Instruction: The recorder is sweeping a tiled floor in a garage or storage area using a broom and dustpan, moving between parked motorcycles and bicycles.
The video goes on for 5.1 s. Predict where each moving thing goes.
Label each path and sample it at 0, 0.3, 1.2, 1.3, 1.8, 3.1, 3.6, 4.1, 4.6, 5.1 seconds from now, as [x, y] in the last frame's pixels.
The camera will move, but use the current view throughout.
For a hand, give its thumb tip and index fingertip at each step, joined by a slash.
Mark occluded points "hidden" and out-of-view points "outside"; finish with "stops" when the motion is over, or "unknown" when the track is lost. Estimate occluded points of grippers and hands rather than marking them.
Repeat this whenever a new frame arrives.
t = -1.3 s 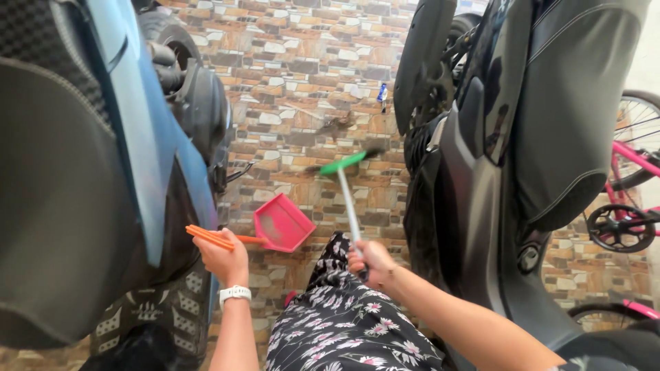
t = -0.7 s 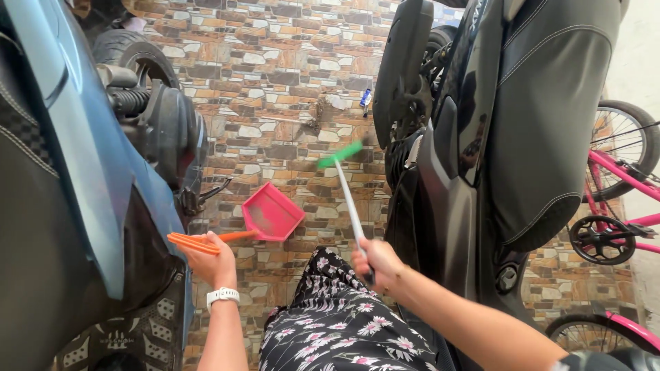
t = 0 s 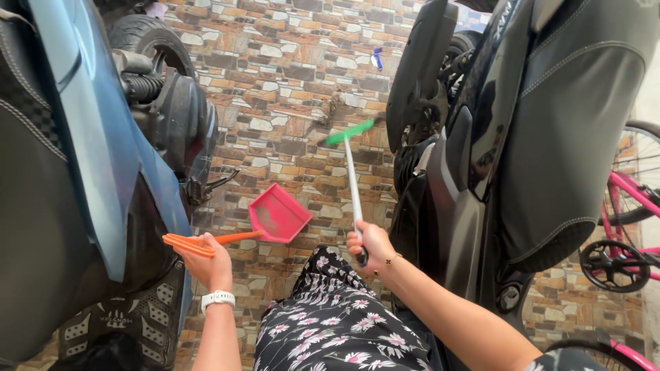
green broom with gray handle: [353, 180] [352, 163] [302, 214] [307, 216] [310, 202] [314, 156] [323, 186] [302, 199] [332, 138] [330, 178]
pink dustpan with orange handle: [272, 220] [263, 226] [237, 239] [236, 245] [226, 260] [228, 257] [216, 264] [210, 262] [221, 257] [224, 261]
left hand: [205, 234]/[166, 234] [201, 237]/[185, 242] [180, 264]/[163, 274] [172, 277]/[142, 285] [167, 298]/[150, 311] [168, 293]/[156, 305] [161, 290]/[151, 302] [158, 293]/[146, 305] [157, 300]/[135, 312] [166, 300]/[153, 312]
right hand: [358, 218]/[355, 224] [360, 184]/[359, 188] [321, 239]/[324, 243] [331, 248]/[338, 249] [346, 213]/[351, 213] [353, 172]/[357, 171] [370, 199]/[369, 194] [364, 209]/[359, 209] [365, 163]/[365, 158] [365, 187]/[369, 185]

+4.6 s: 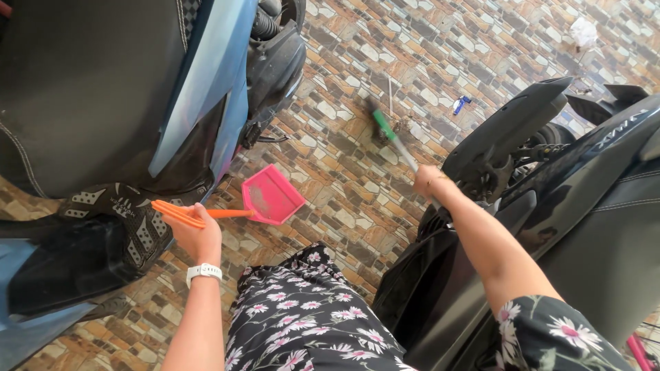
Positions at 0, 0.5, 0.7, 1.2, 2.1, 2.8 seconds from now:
green broom with gray handle: [404, 153] [385, 185] [400, 154] [337, 231] [207, 310] [237, 223]
pink dustpan with orange handle: [266, 200] [266, 205] [259, 213] [228, 267] outside [188, 347]
left hand: [199, 205]/[175, 205] [204, 210]/[189, 214] [194, 226]/[174, 230] [164, 297]/[148, 305] outside outside
right hand: [421, 189]/[423, 185] [413, 209]/[416, 210] [427, 197]/[431, 194] [380, 256]/[382, 254] [244, 315]/[249, 311] [265, 227]/[271, 227]

